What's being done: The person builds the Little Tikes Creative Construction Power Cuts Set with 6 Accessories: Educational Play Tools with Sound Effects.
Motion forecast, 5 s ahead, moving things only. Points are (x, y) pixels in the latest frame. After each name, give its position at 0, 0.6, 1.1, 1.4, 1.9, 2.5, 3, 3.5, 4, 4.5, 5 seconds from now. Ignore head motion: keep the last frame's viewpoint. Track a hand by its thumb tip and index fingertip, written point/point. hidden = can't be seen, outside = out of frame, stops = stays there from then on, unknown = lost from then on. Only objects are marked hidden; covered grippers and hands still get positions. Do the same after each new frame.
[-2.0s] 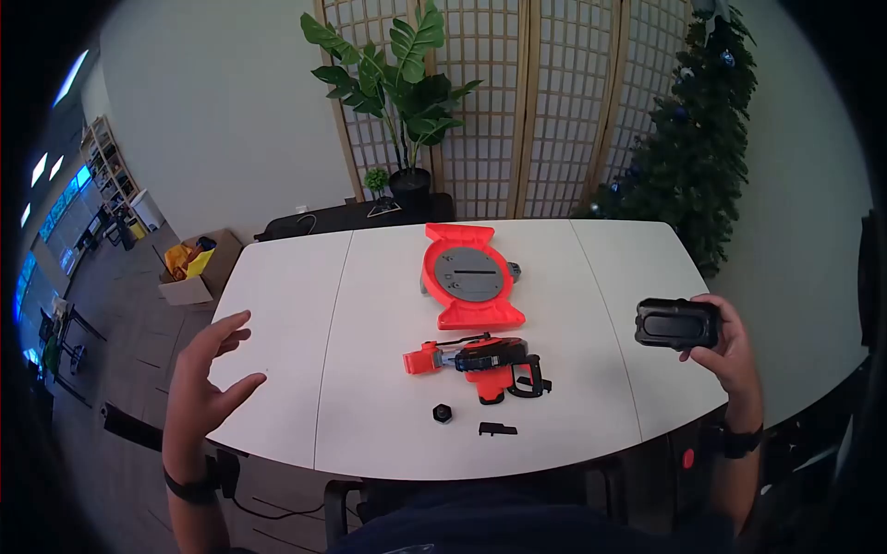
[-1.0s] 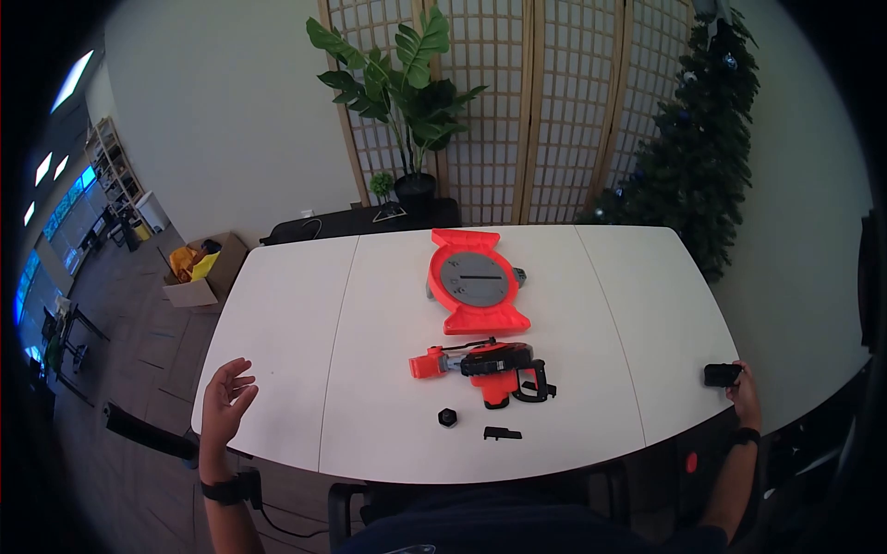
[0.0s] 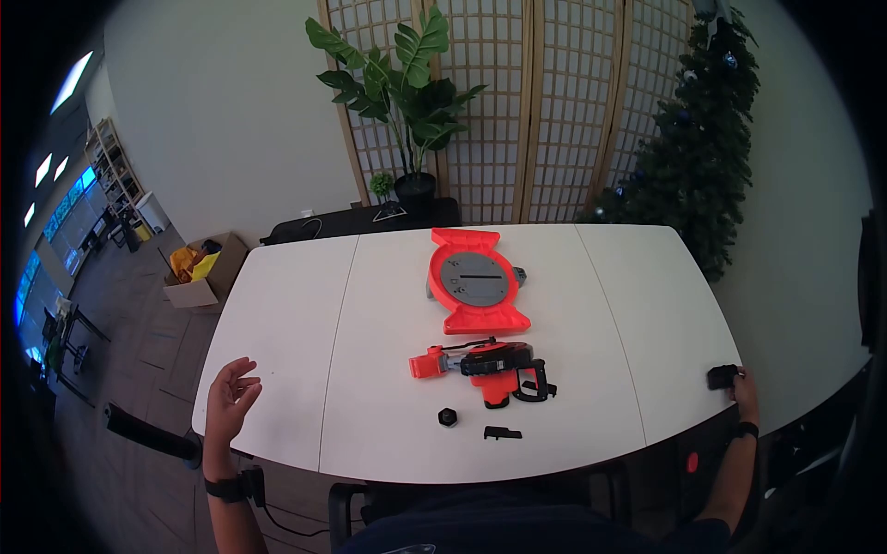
orange and black toy saw arm: (486, 367) (486, 367) (486, 367) (486, 367) (486, 367) (488, 368) (485, 367) (483, 359) (459, 338) (393, 284) (380, 281)
left hand: (257, 383)/(247, 357) (261, 374)/(251, 347) (309, 350)/(302, 320) (348, 345)/(342, 315) (384, 349)/(380, 318) (406, 359)/(405, 327) (434, 371)/(438, 332) (458, 368)/(469, 332) (438, 337)/(436, 304) (381, 271)/(357, 265) (368, 264)/(341, 265)
right hand: (736, 373)/(736, 364) (735, 335)/(739, 328) (631, 321)/(634, 310) (566, 363)/(567, 337) (528, 382)/(513, 341) (517, 366)/(502, 342) (514, 363)/(500, 341) (509, 359)/(500, 334) (517, 318)/(514, 297) (514, 346)/(507, 323) (518, 328)/(513, 323)

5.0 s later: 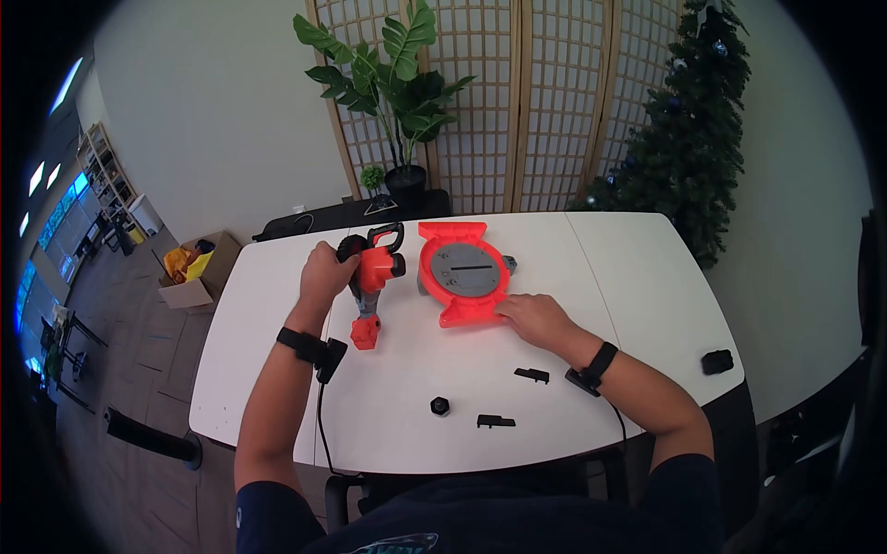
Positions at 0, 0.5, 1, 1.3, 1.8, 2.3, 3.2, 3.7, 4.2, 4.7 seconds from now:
orange saw base with gray turntable: (464, 270) (468, 275) (468, 274) (467, 275) (469, 277) (470, 277) (487, 257) (478, 286) (478, 301) (475, 306)
left hand: (358, 255)/(331, 257) (358, 257)/(333, 256) (368, 258)/(339, 250) (375, 258)/(347, 248) (381, 258)/(352, 248) (387, 260)/(357, 250) (398, 263)/(373, 253) (431, 298)/(411, 272) (445, 325)/(423, 280) (447, 340)/(423, 291)
right hand: (509, 315)/(503, 310) (500, 334)/(500, 317) (493, 331)/(489, 317) (494, 326)/(491, 320) (497, 329)/(495, 322) (498, 327)/(491, 317) (537, 263)/(536, 257) (556, 255)/(542, 256) (529, 281)/(530, 271) (510, 306)/(538, 270)

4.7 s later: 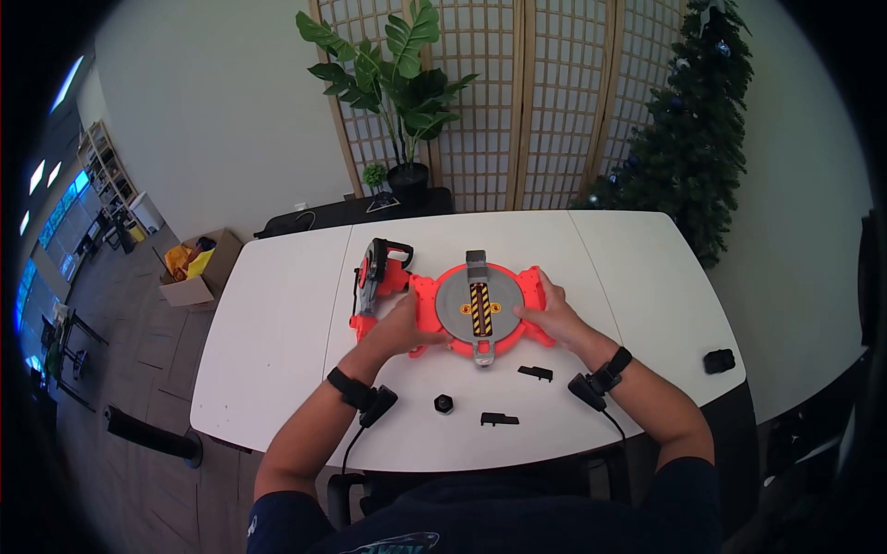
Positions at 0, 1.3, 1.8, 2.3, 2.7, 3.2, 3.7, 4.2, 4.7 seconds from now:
black hex-head toy bolt: (443, 403) (443, 403) (443, 403) (443, 403) (443, 403) (443, 403) (443, 403) (446, 401) (464, 360)
left hand: (452, 339)/(427, 289) (449, 338)/(435, 285) (449, 343)/(442, 290) (449, 343)/(442, 289) (450, 344)/(441, 289) (449, 344)/(441, 289) (461, 380)/(453, 359) (441, 412)/(450, 399) (456, 366)/(461, 352)
right hand: (514, 305)/(542, 268) (508, 338)/(512, 280) (509, 342)/(507, 288) (511, 340)/(505, 287) (511, 341)/(505, 286) (512, 340)/(506, 286) (512, 341)/(507, 286) (510, 342)/(506, 287) (494, 349)/(496, 305)

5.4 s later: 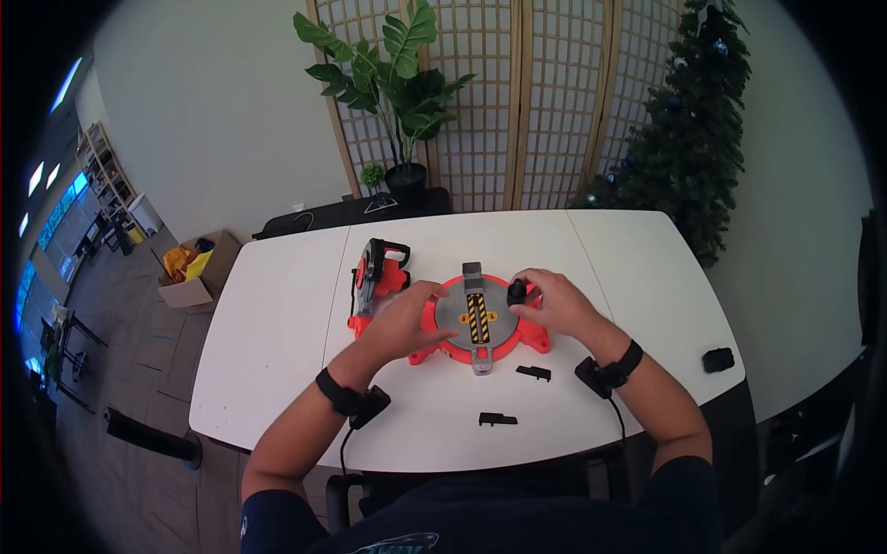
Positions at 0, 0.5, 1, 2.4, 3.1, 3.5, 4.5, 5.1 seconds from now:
black hex-head toy bolt: (517, 292) (563, 283) stops
flat black plastic fence piece: (534, 373) (534, 373) (534, 373) (514, 362) (521, 301) stops
left hand: (453, 335)/(443, 291) (437, 347)/(425, 291) (436, 350)/(425, 294) (436, 352)/(425, 293) (437, 354)/(425, 297) (432, 354)/(425, 287) (427, 365)/(422, 302) (435, 358)/(430, 302)
right hand: (516, 308)/(517, 283) (558, 291)/(560, 274) (562, 304)/(564, 285) (523, 364)/(524, 354) (525, 303)/(530, 303) (522, 301)/(524, 305) (525, 311)/(523, 312) (530, 305)/(527, 304)

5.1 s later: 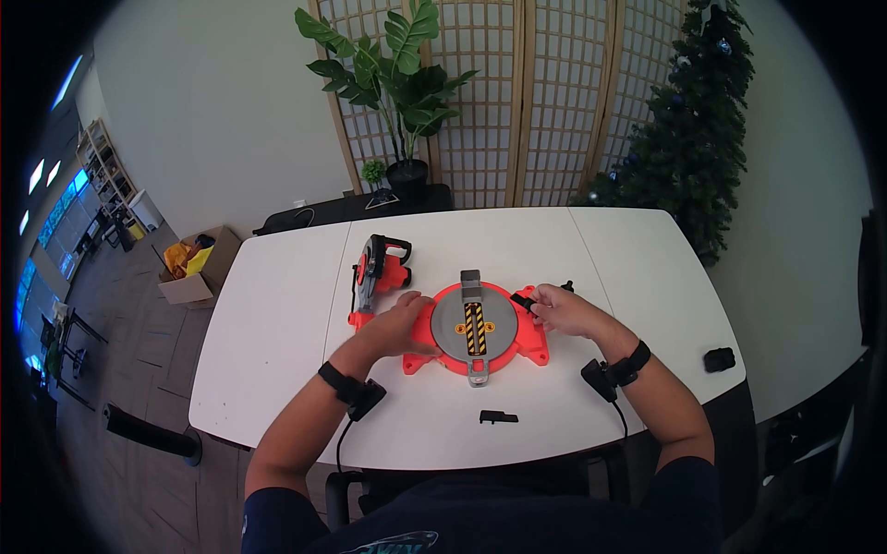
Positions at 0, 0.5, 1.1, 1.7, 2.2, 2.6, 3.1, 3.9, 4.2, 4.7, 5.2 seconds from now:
flat black plastic fence piece: (499, 415) (499, 415) (499, 415) (499, 415) (499, 415) (499, 415) (499, 415) (501, 417) (500, 419) (489, 362) (434, 299)

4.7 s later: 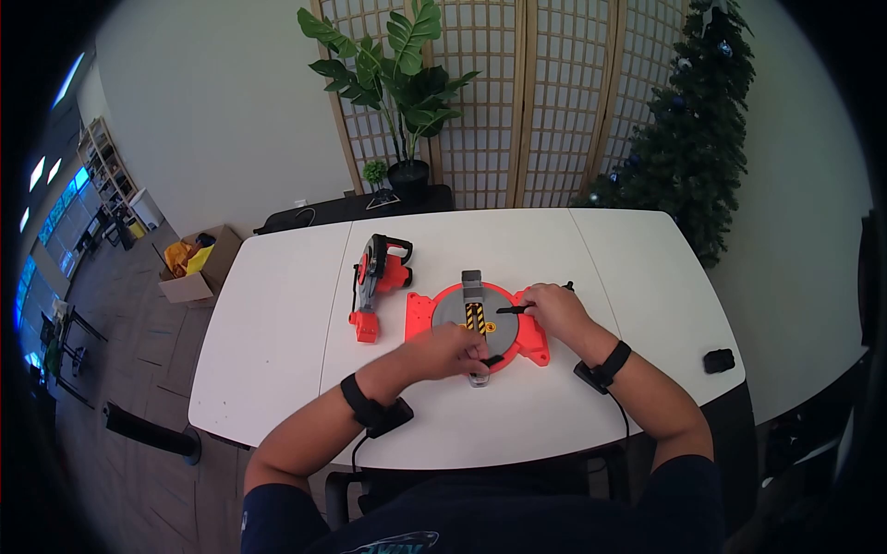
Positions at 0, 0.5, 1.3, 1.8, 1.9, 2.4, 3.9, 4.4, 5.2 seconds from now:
flat black plastic fence piece: (491, 361) (436, 298) (437, 310) stops
left hand: (483, 367)/(477, 357) (426, 297)/(429, 291) (426, 308)/(424, 304) (426, 311)/(423, 308) (426, 312)/(423, 309) (426, 314)/(422, 310) (426, 315)/(426, 309) (440, 328)/(432, 291) (391, 261)/(363, 250)
right hand: (529, 306)/(526, 303) (529, 306)/(523, 302) (529, 306)/(524, 303) (529, 306)/(524, 302) (529, 306)/(524, 303) (530, 305)/(524, 304) (528, 307)/(522, 305) (518, 323)/(521, 303) (518, 313)/(520, 298)

